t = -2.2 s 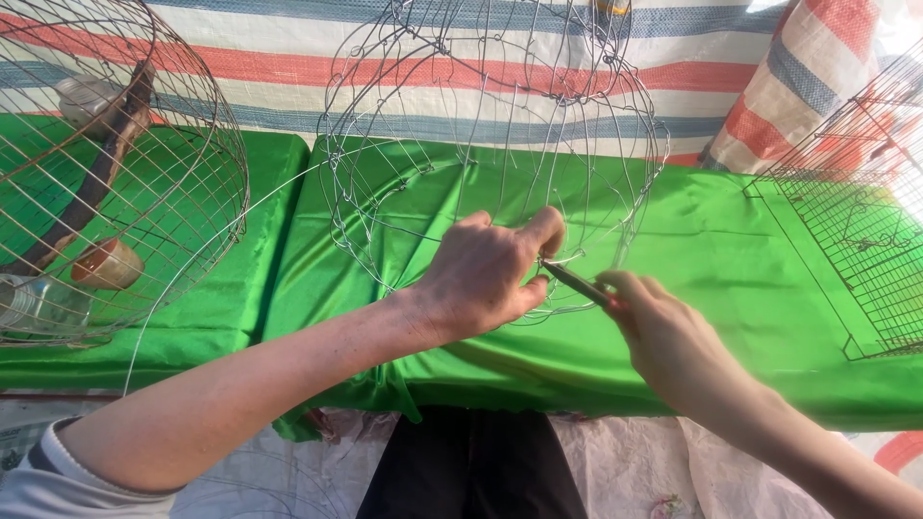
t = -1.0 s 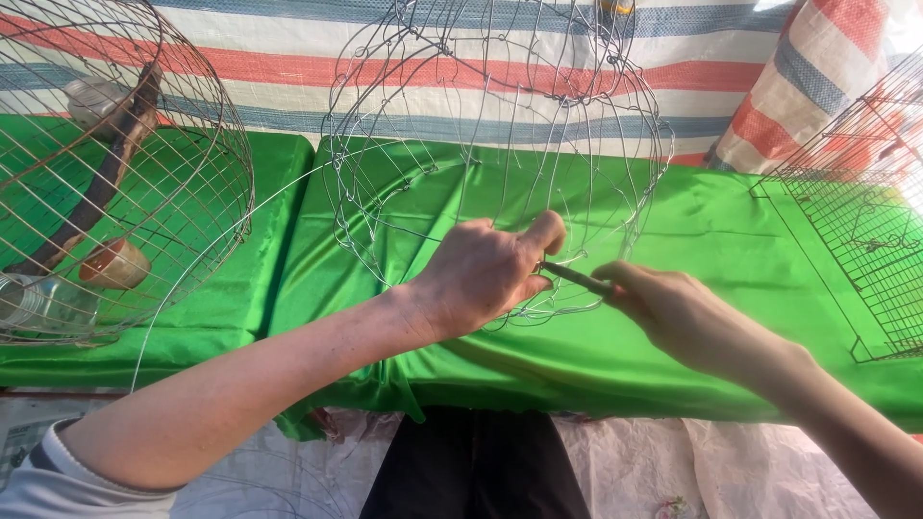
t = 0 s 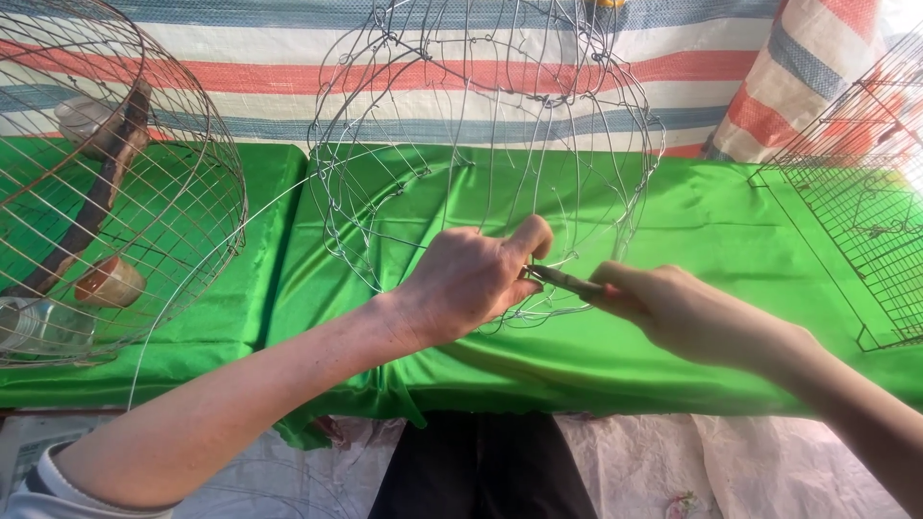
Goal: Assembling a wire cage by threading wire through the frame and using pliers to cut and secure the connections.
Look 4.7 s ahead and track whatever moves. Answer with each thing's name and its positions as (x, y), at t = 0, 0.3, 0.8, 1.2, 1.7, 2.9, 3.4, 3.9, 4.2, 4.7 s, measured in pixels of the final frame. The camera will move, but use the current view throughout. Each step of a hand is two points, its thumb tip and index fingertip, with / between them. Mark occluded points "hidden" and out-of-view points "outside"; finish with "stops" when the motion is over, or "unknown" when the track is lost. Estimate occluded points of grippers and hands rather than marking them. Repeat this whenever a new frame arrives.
red-handled cutting pliers: (597, 293) (598, 299) (596, 301) (594, 306) (593, 310) (585, 311) (620, 327) (753, 300) (730, 286) (661, 332)
unfinished silver wire cage frame: (487, 147) (488, 148) (488, 146) (487, 149) (489, 147) (488, 147) (494, 149) (503, 147) (503, 147) (508, 154)
left hand: (537, 290)/(534, 256) (536, 288)/(533, 257) (535, 285)/(531, 256) (531, 286)/(532, 258) (525, 282)/(530, 257) (520, 291)/(529, 253) (544, 298)/(550, 244) (550, 291)/(572, 236) (555, 274)/(571, 239) (536, 291)/(532, 293)
right hand: (603, 304)/(602, 316) (598, 312)/(619, 332) (598, 319)/(602, 336) (596, 324)/(608, 346) (591, 330)/(598, 351) (584, 336)/(590, 357) (620, 352)/(635, 376) (749, 301)/(748, 327) (726, 290)/(714, 305) (673, 349)/(667, 378)

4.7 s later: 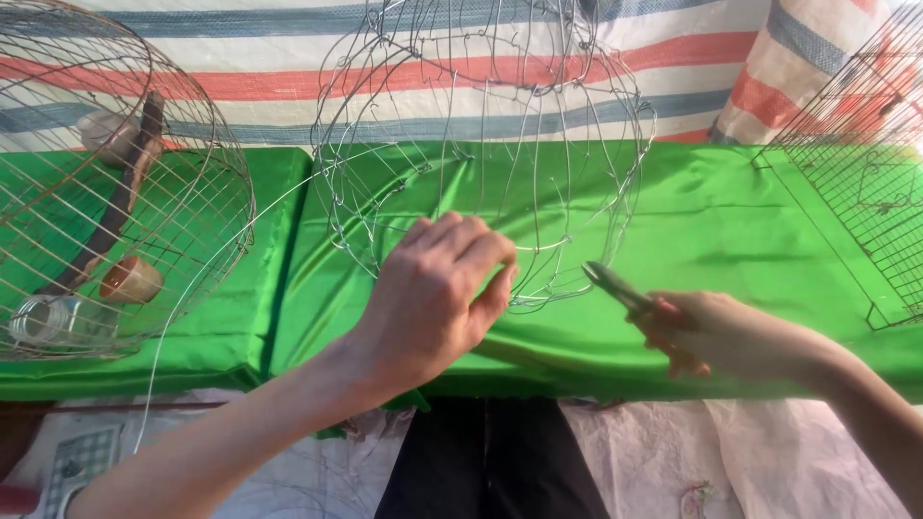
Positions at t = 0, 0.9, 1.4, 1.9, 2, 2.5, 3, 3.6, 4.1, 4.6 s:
red-handled cutting pliers: (645, 307) (716, 270) (723, 275) stops
unfinished silver wire cage frame: (485, 138) (483, 146) (473, 124) (473, 127) (474, 127) (475, 129) (475, 130) (481, 135) (473, 113) (475, 105)
left hand: (507, 264)/(501, 265) (508, 300)/(498, 308) (505, 269)/(497, 277) (502, 280)/(497, 282) (501, 282)/(497, 286) (499, 279)/(496, 286) (498, 279)/(496, 285) (480, 307)/(498, 275) (471, 319)/(458, 301) (490, 305)/(476, 297)
right hand: (657, 323)/(653, 353) (699, 279)/(728, 243) (557, 267)/(564, 218) (519, 263)/(521, 252) (512, 268)/(518, 265) (517, 273)/(521, 270) (516, 282)/(522, 279) (523, 288)/(533, 286) (520, 258)/(535, 259) (517, 252)/(530, 249)

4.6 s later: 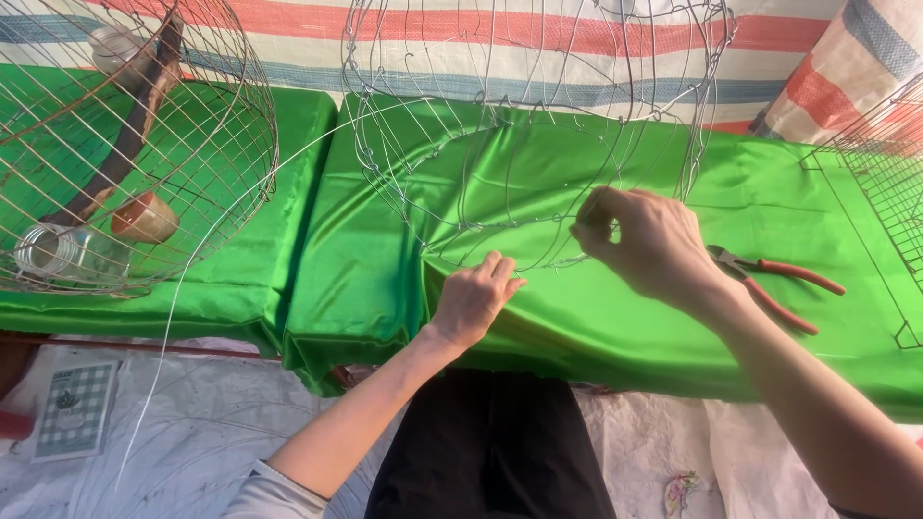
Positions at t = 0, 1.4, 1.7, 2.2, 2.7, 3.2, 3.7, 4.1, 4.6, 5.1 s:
red-handled cutting pliers: (770, 281) (770, 281) (770, 281) (770, 281) (770, 281) (770, 281) (770, 281) (771, 268) (765, 265) (728, 284)
unfinished silver wire cage frame: (537, 65) (533, 72) (531, 67) (533, 71) (532, 79) (535, 83) (545, 105) (549, 94) (547, 94) (537, 67)
left hand: (524, 285)/(509, 274) (514, 282)/(497, 282) (514, 280)/(497, 281) (517, 283)/(503, 279) (510, 288)/(507, 276) (517, 288)/(505, 280) (519, 290)/(509, 295) (523, 285)/(513, 292) (527, 282)/(516, 290) (536, 267)/(527, 274)
right hand: (576, 233)/(589, 232) (572, 240)/(583, 240) (574, 240)/(582, 240) (584, 238)/(587, 241) (577, 238)/(584, 244) (575, 244)/(578, 248) (668, 301)/(637, 283) (745, 280)/(757, 252) (772, 281)/(759, 258) (718, 300)/(700, 290)

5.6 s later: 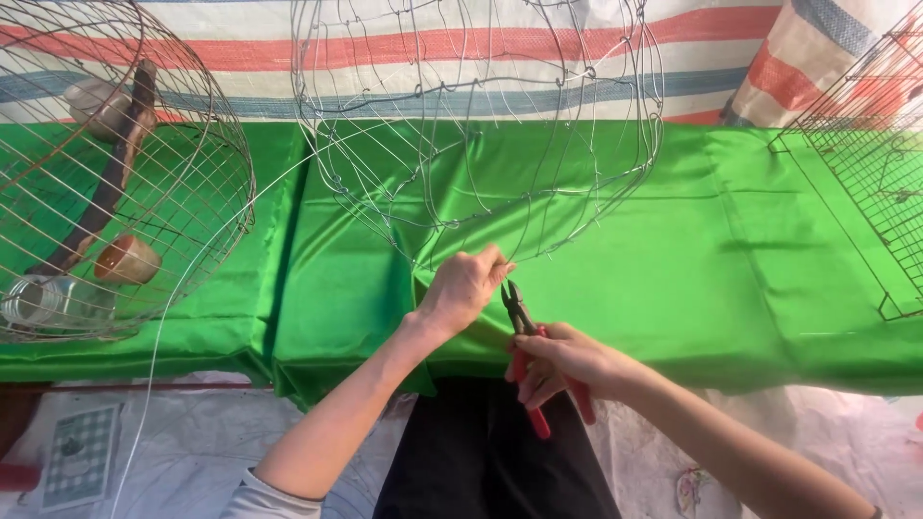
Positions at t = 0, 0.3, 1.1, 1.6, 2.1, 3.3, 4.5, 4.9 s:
red-handled cutting pliers: (534, 346) (533, 341) (527, 343) (526, 335) (538, 337) (638, 341) (749, 190) (749, 190)
unfinished silver wire cage frame: (480, 79) (487, 80) (488, 81) (484, 74) (488, 82) (486, 97) (515, 130) (530, 111)
left hand: (511, 267)/(502, 277) (519, 271)/(509, 280) (524, 266)/(518, 275) (523, 259)/(515, 267) (527, 266)/(517, 277) (527, 278)/(519, 286) (348, 136)/(283, 51) (391, 174)/(387, 127)
right hand: (518, 340)/(510, 350) (517, 326)/(510, 338) (514, 321)/(497, 338) (514, 308)/(497, 328) (519, 311)/(521, 334) (626, 357)/(632, 357) (643, 106)/(695, 15) (646, 124)/(689, 49)

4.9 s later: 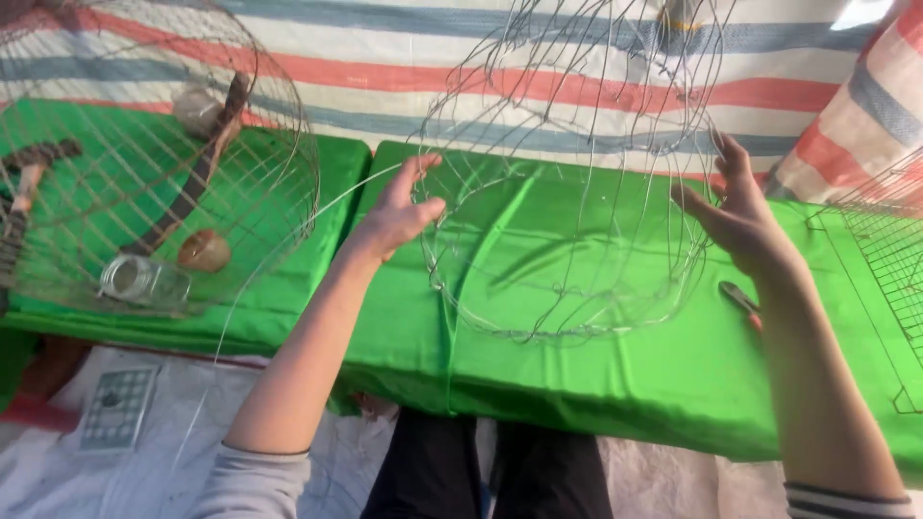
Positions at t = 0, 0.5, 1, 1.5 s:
unfinished silver wire cage frame: (571, 166) (549, 151) (544, 156) (539, 148)
left hand: (444, 205)/(444, 163) (393, 164)/(401, 151) (419, 151)/(382, 81) (402, 147)/(401, 77)
right hand: (671, 197)/(718, 136) (651, 178)/(695, 107) (758, 105)/(766, 99) (683, 135)/(698, 123)

